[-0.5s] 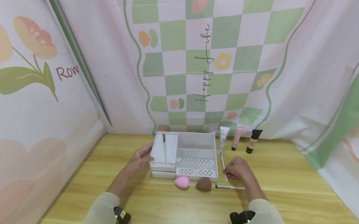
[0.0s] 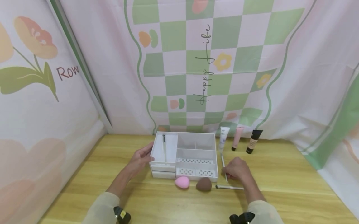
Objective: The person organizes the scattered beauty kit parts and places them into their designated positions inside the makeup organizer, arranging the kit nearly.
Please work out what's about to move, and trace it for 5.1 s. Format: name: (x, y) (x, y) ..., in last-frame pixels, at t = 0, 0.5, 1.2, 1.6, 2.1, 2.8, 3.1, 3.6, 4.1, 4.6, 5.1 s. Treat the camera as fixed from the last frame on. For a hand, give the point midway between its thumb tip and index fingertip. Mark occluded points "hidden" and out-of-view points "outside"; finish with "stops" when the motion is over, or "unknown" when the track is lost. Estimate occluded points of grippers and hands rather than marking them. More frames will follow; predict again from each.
thin white brush with small gray tip: (223, 167) (224, 166) (224, 164) (223, 161) (218, 158) (205, 154) (198, 152) (182, 147) (174, 147) (171, 147) (170, 148)
right hand: (232, 174) (232, 172) (232, 168) (230, 165) (225, 162) (212, 157) (205, 155) (190, 152) (181, 150) stops

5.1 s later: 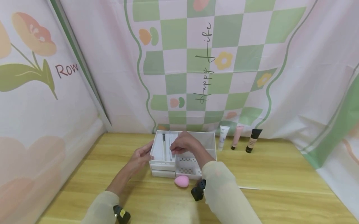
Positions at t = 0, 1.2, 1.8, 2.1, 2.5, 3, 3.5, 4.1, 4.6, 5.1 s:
white makeup brush with dark bristles: (242, 188) (242, 188) (242, 188) (242, 188) (242, 188) (242, 188) (242, 188) (233, 186) stops
right hand: (178, 150) (179, 149) (183, 142) (190, 141) (195, 146) (214, 161) (239, 176) (247, 187) stops

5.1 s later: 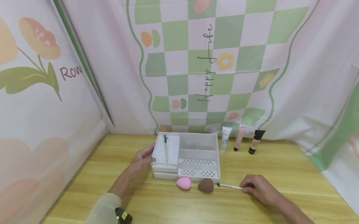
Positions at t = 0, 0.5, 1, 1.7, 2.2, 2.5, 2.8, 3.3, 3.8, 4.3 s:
white makeup brush with dark bristles: (235, 187) (235, 187) (236, 181) (226, 168) (217, 159) (213, 156) (207, 154) (200, 151) (196, 151) (195, 155)
right hand: (248, 190) (247, 190) (249, 185) (239, 171) (230, 162) (226, 159) (220, 156) (212, 153) (208, 154) (207, 157)

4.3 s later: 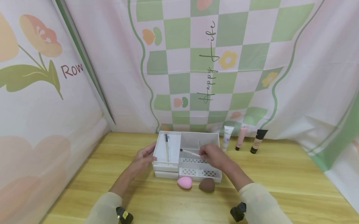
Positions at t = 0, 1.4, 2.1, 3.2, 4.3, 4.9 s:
right hand: (208, 156) (210, 162) (207, 161) (203, 167) (194, 184) (194, 186)

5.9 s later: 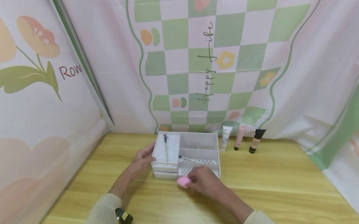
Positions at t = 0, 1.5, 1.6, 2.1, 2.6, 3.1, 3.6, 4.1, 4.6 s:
pink makeup sponge: (184, 181) (190, 167) (190, 167) (190, 168) stops
right hand: (194, 183) (201, 168) (201, 167) (200, 168) (198, 170) (197, 171) (197, 171) (199, 170) (206, 169)

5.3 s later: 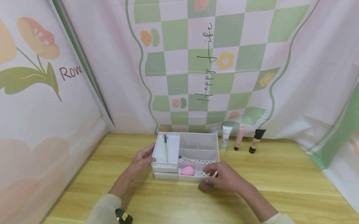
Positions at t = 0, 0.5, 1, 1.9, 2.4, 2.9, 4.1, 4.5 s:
brown makeup sponge: (206, 185) (206, 185) (205, 185) (206, 185) (206, 185) (206, 185) (208, 176) (207, 172)
right hand: (211, 177) (215, 182) (216, 185) (217, 186) (217, 186) (217, 186) (219, 176) (218, 172)

